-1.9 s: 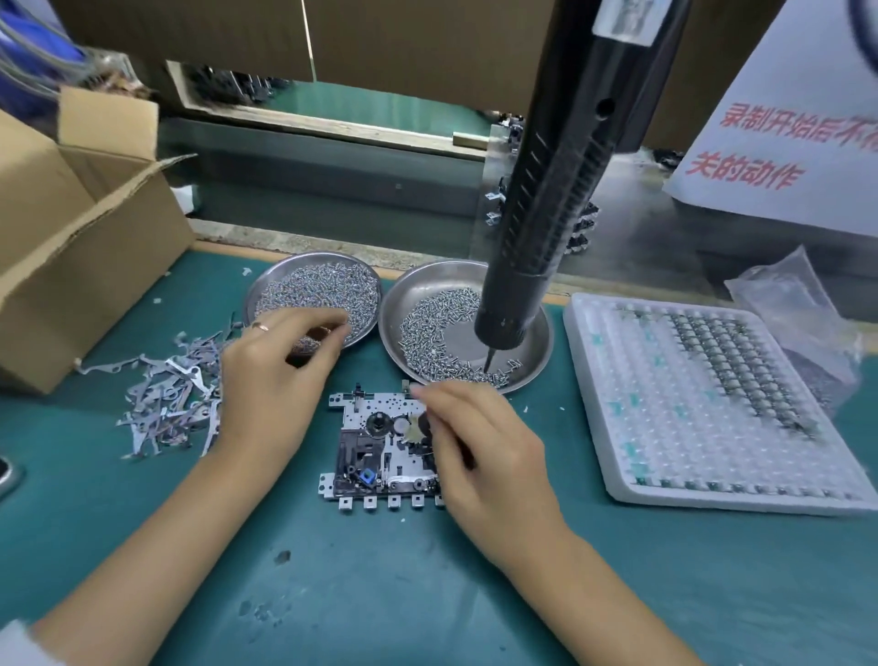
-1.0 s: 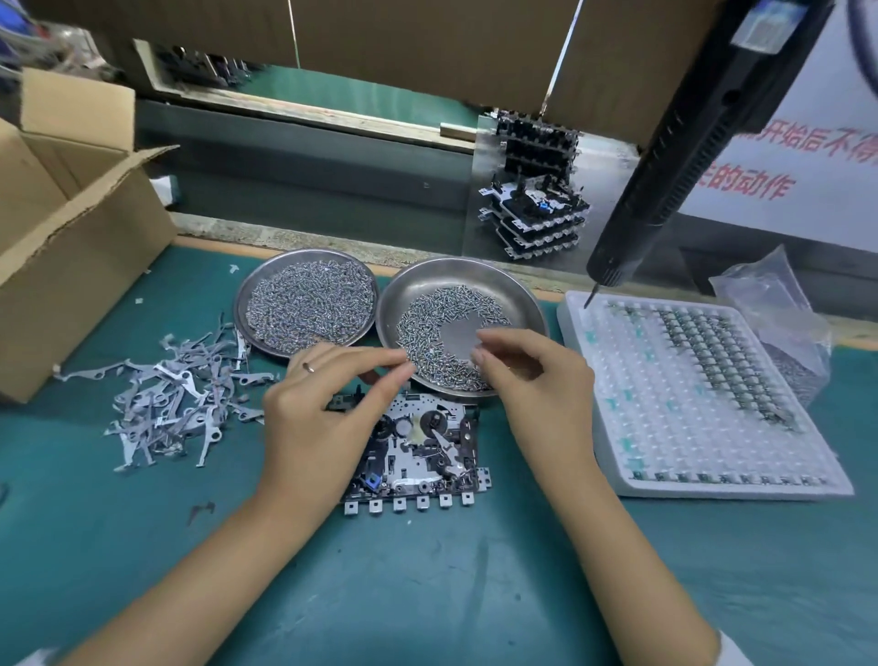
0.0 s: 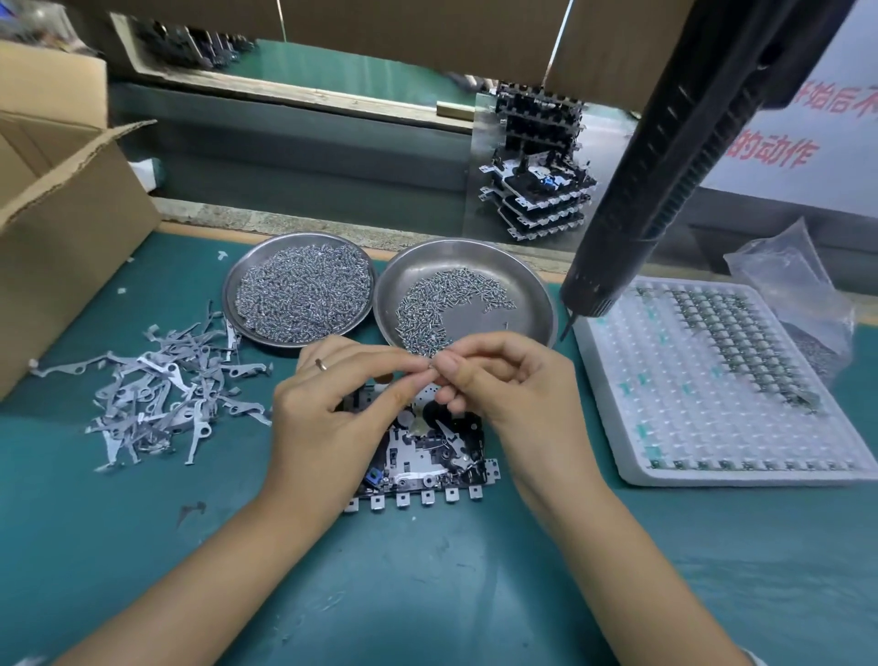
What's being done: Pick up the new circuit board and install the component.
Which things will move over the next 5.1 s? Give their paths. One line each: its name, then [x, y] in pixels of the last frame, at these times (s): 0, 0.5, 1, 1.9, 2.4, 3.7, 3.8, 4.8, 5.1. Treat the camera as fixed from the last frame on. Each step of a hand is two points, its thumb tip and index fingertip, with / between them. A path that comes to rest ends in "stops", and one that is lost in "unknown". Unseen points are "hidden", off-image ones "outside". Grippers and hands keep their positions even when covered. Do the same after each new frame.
small metal and green component: hidden hidden hidden hidden hidden [741, 360] [771, 374] [448, 374] [448, 374]
left hand: [433, 373]/[427, 353] [432, 375]/[439, 360] [435, 376]/[442, 362] [421, 372]/[426, 347] [434, 377]/[434, 326] [402, 357]/[414, 336] [407, 357]/[410, 335] [438, 383]/[446, 361] [440, 383]/[448, 361]
right hand: [433, 362]/[438, 355] [433, 373]/[421, 377] [433, 370]/[416, 387] [433, 373]/[420, 383] [431, 373]/[423, 380] [782, 363]/[744, 361] [738, 369]/[716, 374] [451, 384]/[451, 359] [452, 383]/[451, 361]

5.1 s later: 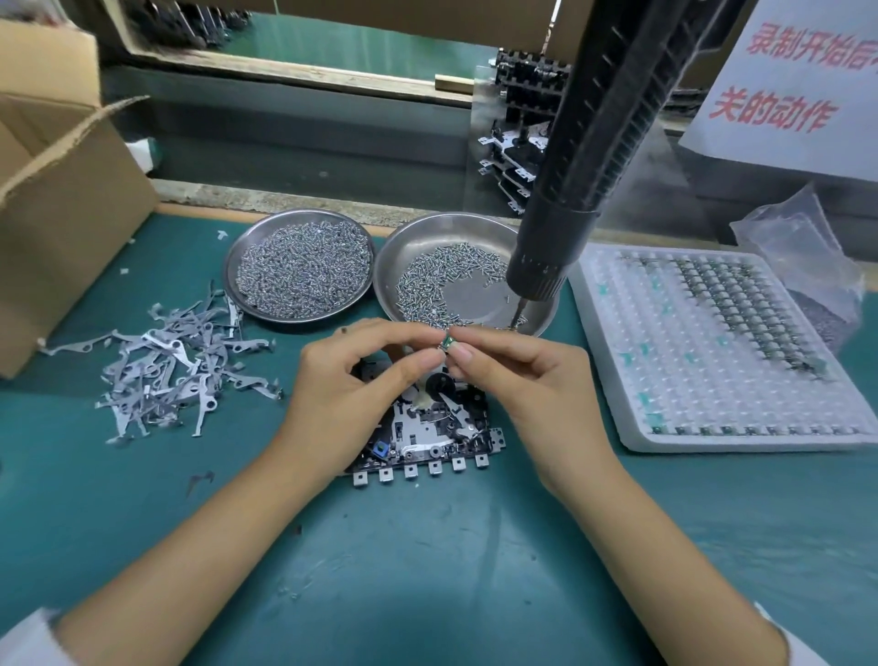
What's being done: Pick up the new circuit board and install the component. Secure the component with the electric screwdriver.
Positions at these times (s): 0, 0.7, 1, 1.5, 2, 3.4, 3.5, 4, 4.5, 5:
black electric screwdriver: [620, 76] [620, 76] [620, 76] [620, 76] [620, 76] [650, 29] [649, 54] [590, 158] [588, 163] [580, 167]
small metal and green component: [447, 343] [436, 363] [416, 410] [410, 438] [409, 445] [420, 446] stops
left hand: [440, 351]/[447, 330] [449, 372]/[450, 330] [417, 388]/[429, 362] [399, 411]/[410, 392] [411, 462]/[423, 401] [421, 463]/[432, 433] [420, 461]/[431, 432] [417, 457]/[415, 434] stops
right hand: [451, 352]/[450, 330] [451, 377]/[441, 350] [427, 428]/[417, 416] [415, 452]/[407, 446] [422, 451]/[413, 438] [526, 119]/[622, 40] [505, 143]/[562, 113] [428, 268]/[467, 266] [430, 268]/[470, 267] [427, 277]/[465, 277]

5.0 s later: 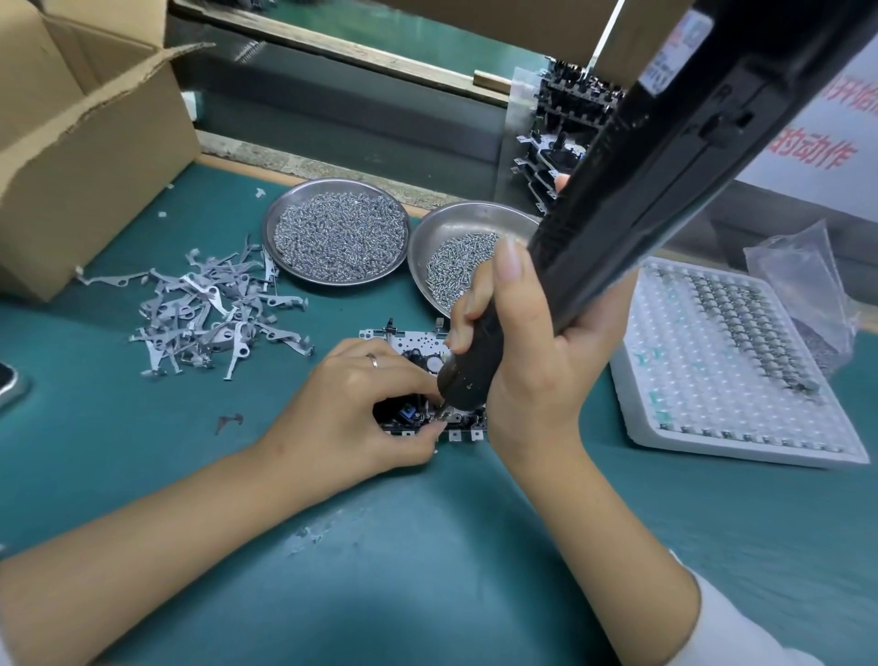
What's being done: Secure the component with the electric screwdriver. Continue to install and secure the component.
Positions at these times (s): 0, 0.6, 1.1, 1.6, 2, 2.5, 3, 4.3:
black electric screwdriver: [658, 158] [645, 154] [702, 164] [673, 173] [646, 147] [648, 207] stops
left hand: [441, 427]/[438, 404] [441, 426]/[431, 409] [446, 422]/[450, 401] [444, 424]/[451, 402] [454, 426]/[455, 399] [448, 414]/[450, 395] [447, 410]/[449, 393] [451, 417]/[456, 396]
right hand: [501, 242]/[529, 250] [488, 243]/[518, 234] [531, 234]/[561, 226] [528, 239]/[562, 241] [501, 282]/[505, 270] [522, 331]/[521, 332] [459, 379]/[456, 377] [460, 379]/[462, 382]

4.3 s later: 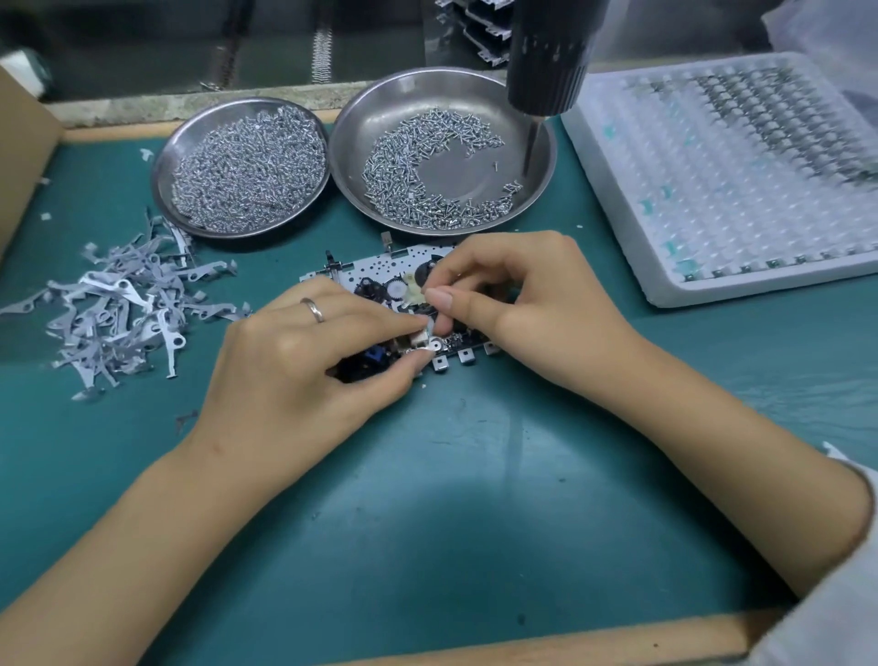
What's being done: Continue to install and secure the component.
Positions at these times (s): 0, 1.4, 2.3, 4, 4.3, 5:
black electric screwdriver: [558, 27] outside hidden hidden hidden outside
left hand: [425, 344]/[425, 317] [442, 353]/[431, 330] [434, 356]/[432, 326] [425, 353]/[409, 342] [425, 354]/[409, 344] [417, 338]/[416, 315]
right hand: [426, 297]/[424, 299] outside unknown

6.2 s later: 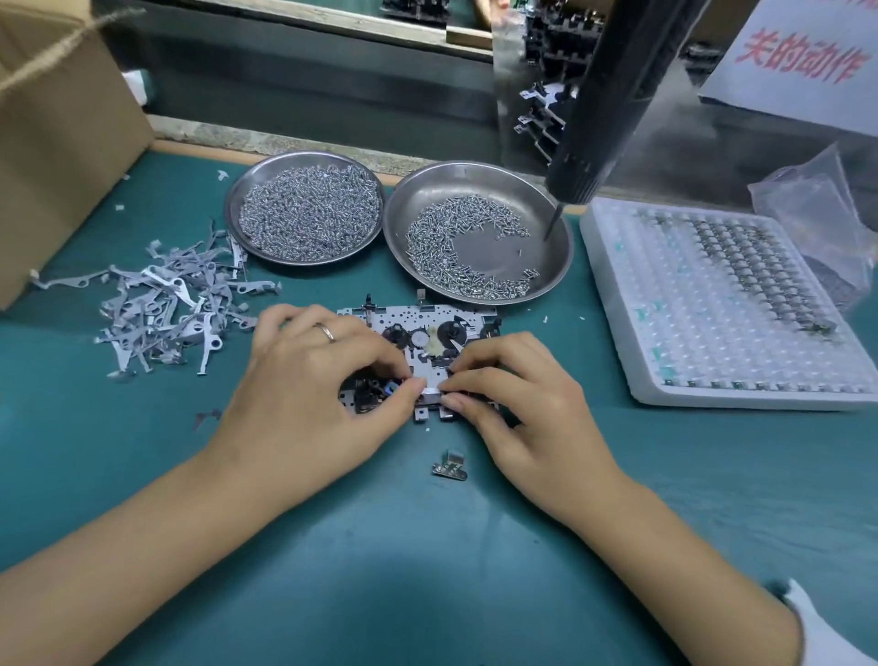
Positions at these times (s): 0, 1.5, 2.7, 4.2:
small metal and green component: [450, 467] [450, 467] hidden [427, 388]
left hand: [427, 376]/[407, 380] [427, 390]/[425, 382] [396, 312]/[402, 325] [434, 405]/[434, 355]
right hand: [452, 387]/[446, 383] [461, 431]/[457, 415] [449, 438]/[438, 418] [435, 392]/[420, 378]

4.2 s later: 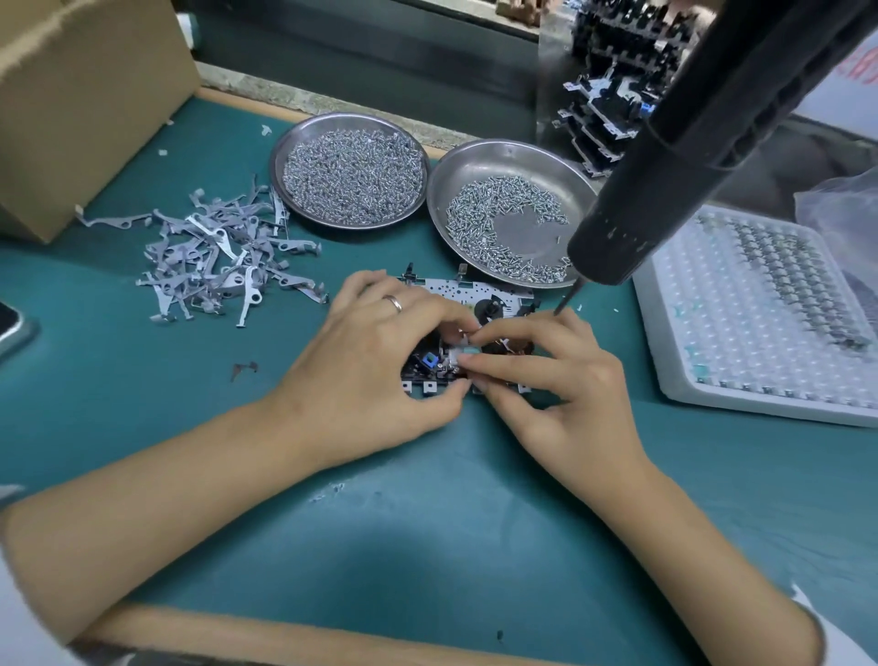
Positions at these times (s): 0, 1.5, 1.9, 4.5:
black electric screwdriver: [741, 89] outside outside [695, 113]
left hand: [473, 378]/[473, 329] [475, 382]/[483, 358] [476, 376]/[482, 352] [465, 378]/[471, 351]
right hand: [470, 366]/[457, 351] outside outside [550, 156]/[600, 145]

